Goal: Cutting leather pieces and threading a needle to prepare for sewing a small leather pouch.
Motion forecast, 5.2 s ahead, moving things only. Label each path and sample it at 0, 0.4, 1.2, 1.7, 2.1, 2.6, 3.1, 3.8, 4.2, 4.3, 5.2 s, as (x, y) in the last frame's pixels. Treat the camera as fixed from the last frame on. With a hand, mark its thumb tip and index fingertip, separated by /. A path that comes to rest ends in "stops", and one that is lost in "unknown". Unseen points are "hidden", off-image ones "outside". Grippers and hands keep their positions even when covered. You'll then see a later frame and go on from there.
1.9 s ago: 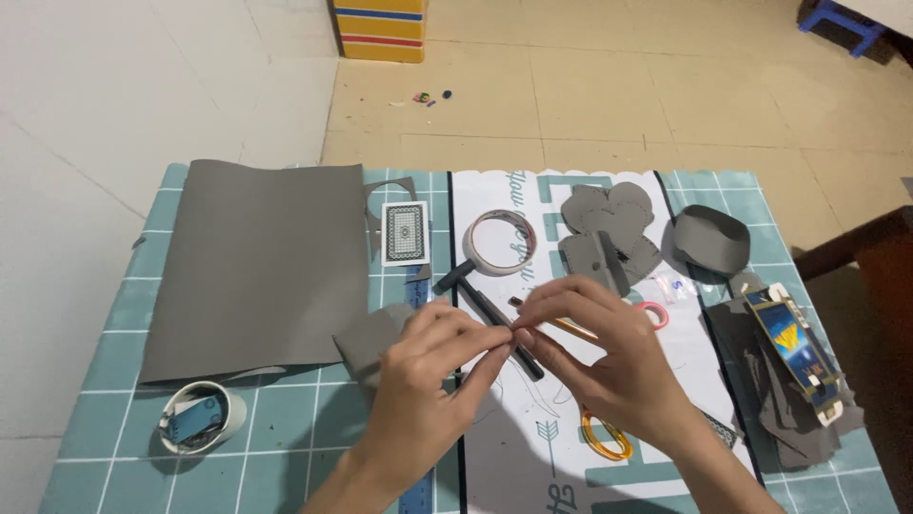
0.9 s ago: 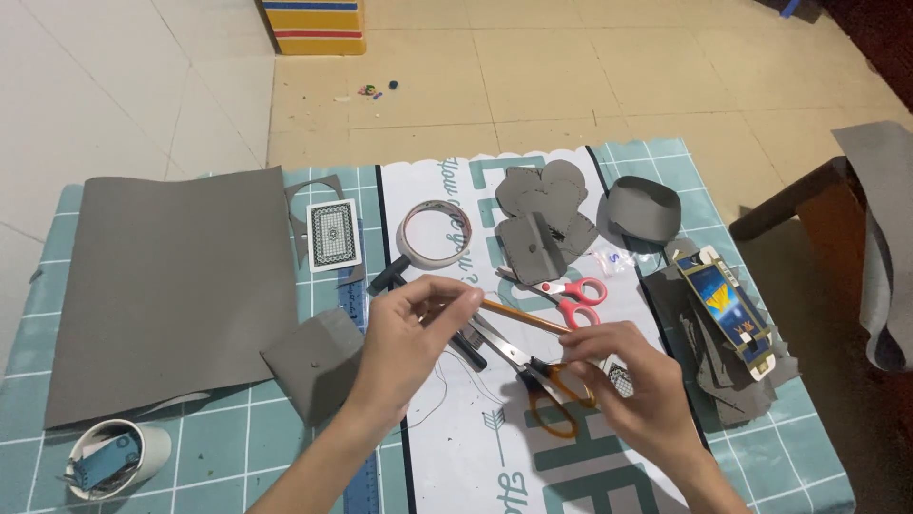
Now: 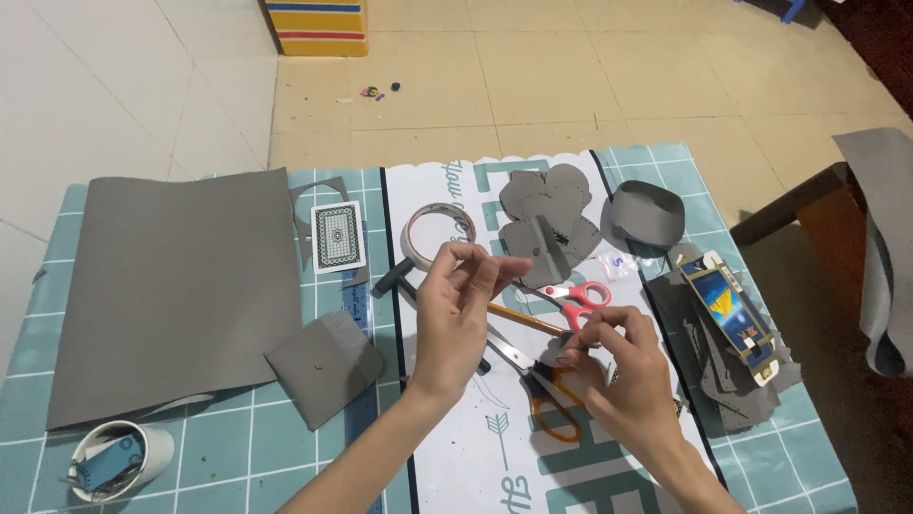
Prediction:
orange-handled scissors: (539, 378) (539, 378) (539, 378) (539, 378) (539, 378) (539, 378) (539, 378) (613, 478) (592, 459) (585, 454) (563, 415)
spool of dark thread: (561, 353) (555, 347) (523, 334) (524, 338) (523, 338) (539, 339) stops
length of dark thread: (531, 304) (532, 299) (504, 287) (493, 282) (488, 288) (476, 292) (468, 287) (486, 289) (482, 288) (484, 289) (476, 290)
left hand: (491, 260)/(494, 268) (489, 258)/(489, 266) (489, 227)/(484, 239) (459, 208)/(456, 220) (448, 200)/(446, 212) (439, 194)/(436, 208) (415, 192)/(413, 201) (431, 188)/(425, 197) (422, 190)/(418, 206) (418, 191)/(417, 209) (400, 197)/(400, 214)
right hand: (573, 355)/(574, 350) (586, 351)/(579, 342) (551, 342)/(545, 336) (540, 338)/(541, 337) (539, 337)/(543, 332) (549, 349)/(552, 324) (577, 434)/(579, 407) outside/(648, 506) unknown

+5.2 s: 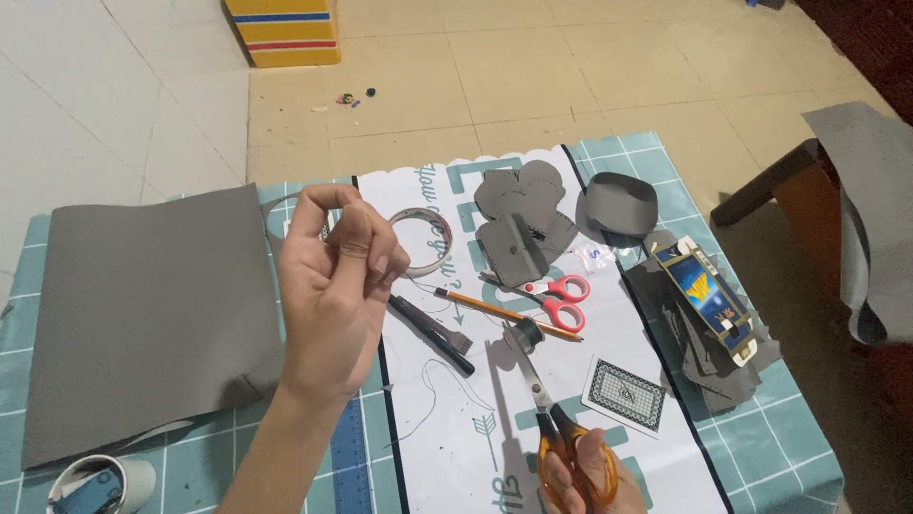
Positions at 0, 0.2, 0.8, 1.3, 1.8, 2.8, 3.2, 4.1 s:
orange-handled scissors: (549, 414) (546, 417) (554, 413) (558, 423) (495, 451) stops
length of dark thread: (445, 298) (444, 299) (440, 304) hidden hidden (102, 400) (129, 395) (152, 378)
left hand: (360, 210)/(362, 228) (357, 213)/(355, 229) (349, 216)/(350, 232) (215, 214)/(225, 240) (94, 316)/(63, 321) outside outside outside
right hand: (588, 418)/(563, 468) (586, 418)/(550, 447) (590, 414)/(570, 469) (557, 457)/(593, 460) (375, 395)/(356, 361) (250, 440)/(278, 483) (271, 403)/(286, 427) (286, 405)/(286, 431)

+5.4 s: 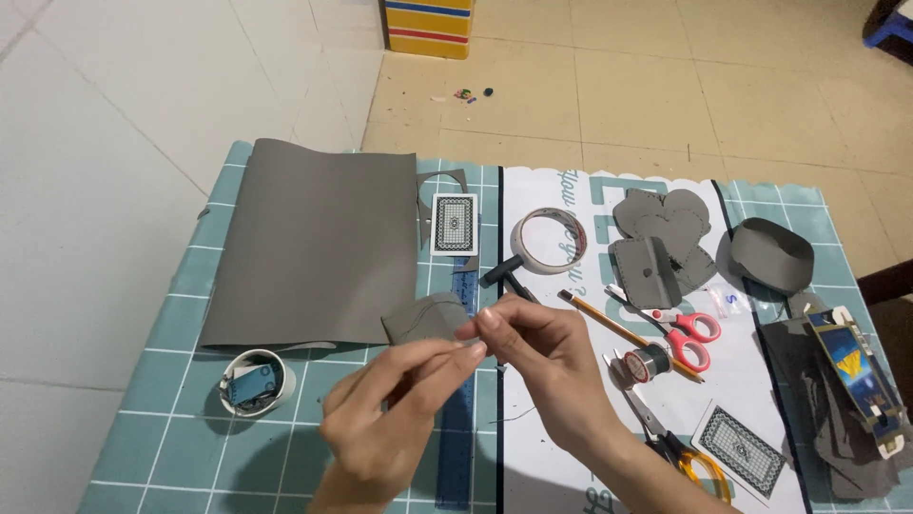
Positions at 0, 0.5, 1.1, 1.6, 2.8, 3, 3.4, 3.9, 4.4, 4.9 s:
sewing needle: (475, 343) (471, 322) (466, 321) (244, 205) (274, 122) (282, 120) (278, 119) (288, 179) (307, 186) (303, 174)
length of dark thread: (447, 307) (451, 304) (456, 310) (397, 311) (366, 298) (372, 297) (386, 291) (404, 283) (419, 299) (430, 305)
left hand: (462, 359)/(473, 349) (469, 342)/(471, 329) (460, 341)/(459, 319) (248, 238)/(240, 217) (293, 169)/(261, 123) (296, 166)/(271, 122) (283, 160)/(269, 117) (299, 192)/(291, 163) (309, 193)/(326, 186) (305, 181)/(325, 195)
right hand: (482, 316)/(458, 332) (479, 313)/(456, 320) (483, 305)/(466, 327) (464, 320)/(461, 323) (391, 356)/(388, 360) (392, 358)/(388, 361) (396, 356)/(392, 363) (505, 334)/(512, 349) (501, 372)/(508, 379) (484, 371)/(489, 375)

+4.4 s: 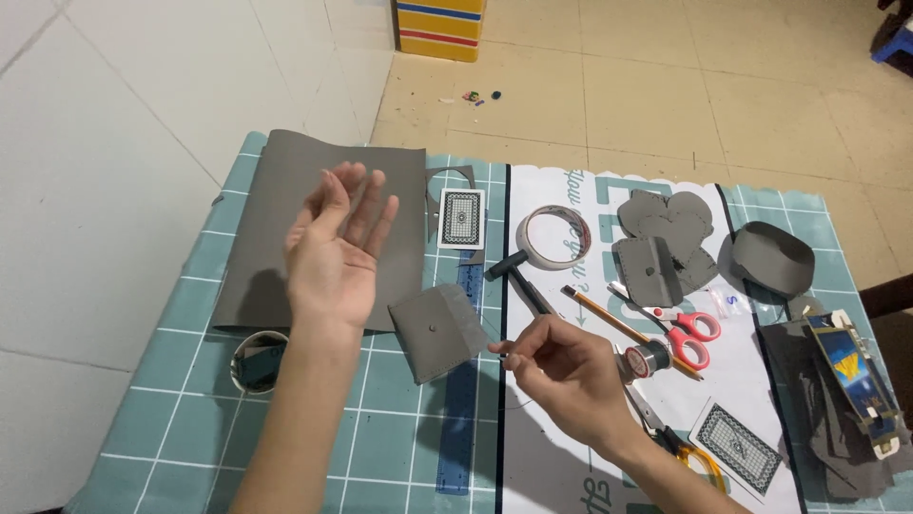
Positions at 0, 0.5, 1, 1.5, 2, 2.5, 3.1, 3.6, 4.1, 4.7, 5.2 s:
sewing needle: (327, 173) (326, 159) (359, 123) (426, 128) (327, 127) (380, 168) (453, 226) (502, 335) (490, 318) (483, 230) (402, 185)
length of dark thread: (431, 286) (442, 291) (420, 274) (444, 288) (422, 264) (475, 271) (467, 313) (505, 353) (506, 367) (488, 333) (471, 305)
left hand: (329, 179)/(345, 174) (327, 166)/(346, 180) (374, 145)/(386, 166) (431, 141)/(439, 173) (337, 136)/(354, 152) (426, 250)/(430, 261) (457, 236)/(479, 246) (508, 340)/(512, 355) (497, 326)/(498, 338) (483, 238)/(501, 249) (403, 191)/(422, 199)
right hand: (508, 359)/(514, 366) (491, 359)/(496, 363) (482, 354)/(494, 333) (439, 317)/(429, 308) (482, 328)/(465, 335) (553, 259)/(529, 250) (466, 341)/(462, 334) (515, 371)/(507, 354) (510, 382)/(508, 365) (493, 368)/(508, 359) (498, 348)/(525, 340)

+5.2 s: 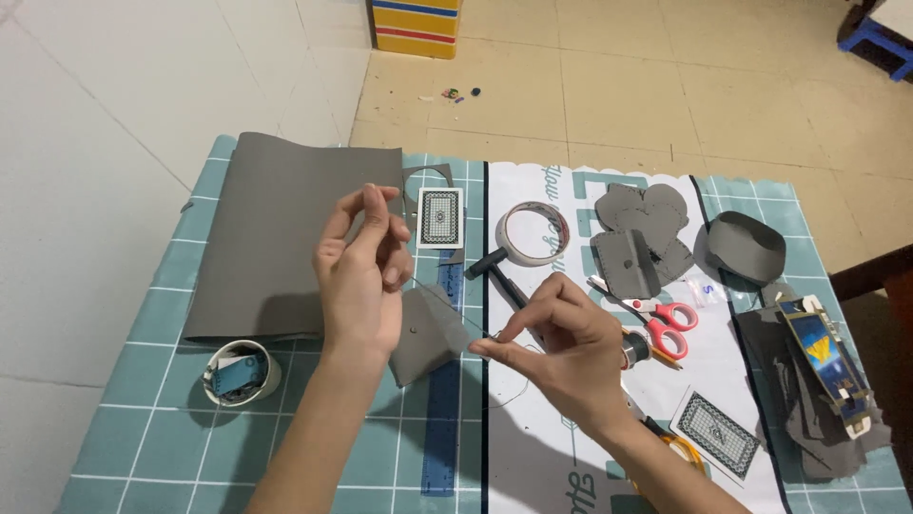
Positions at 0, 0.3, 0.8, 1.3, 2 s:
sewing needle: (371, 186) (383, 189) (378, 191) (339, 192) (332, 260)
length of dark thread: (447, 306) (442, 309) (445, 306) (448, 311) (413, 355)
left hand: (372, 192)/(393, 199) (385, 193)/(402, 203) (381, 195)/(398, 199) (344, 201)/(358, 200) (345, 273)/(356, 280)
right hand: (474, 348)/(501, 339) (464, 346)/(495, 359) (490, 342)/(514, 336) (522, 345)/(536, 339) (518, 338)/(509, 325)

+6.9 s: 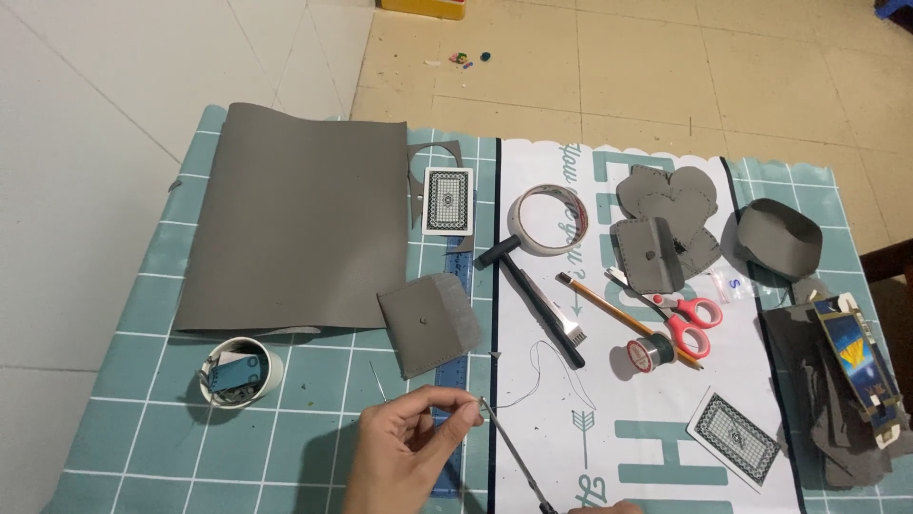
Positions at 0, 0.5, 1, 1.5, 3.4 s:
orange-handled scissors: hidden (659, 442) (656, 412) (661, 421) (661, 421)
length of dark thread: (481, 404) (481, 402) (477, 407) (520, 487) (515, 385)
left hand: (474, 407)/(481, 404) (472, 401)/(475, 406) (462, 420)/(472, 414) (515, 490)/(521, 480) unknown

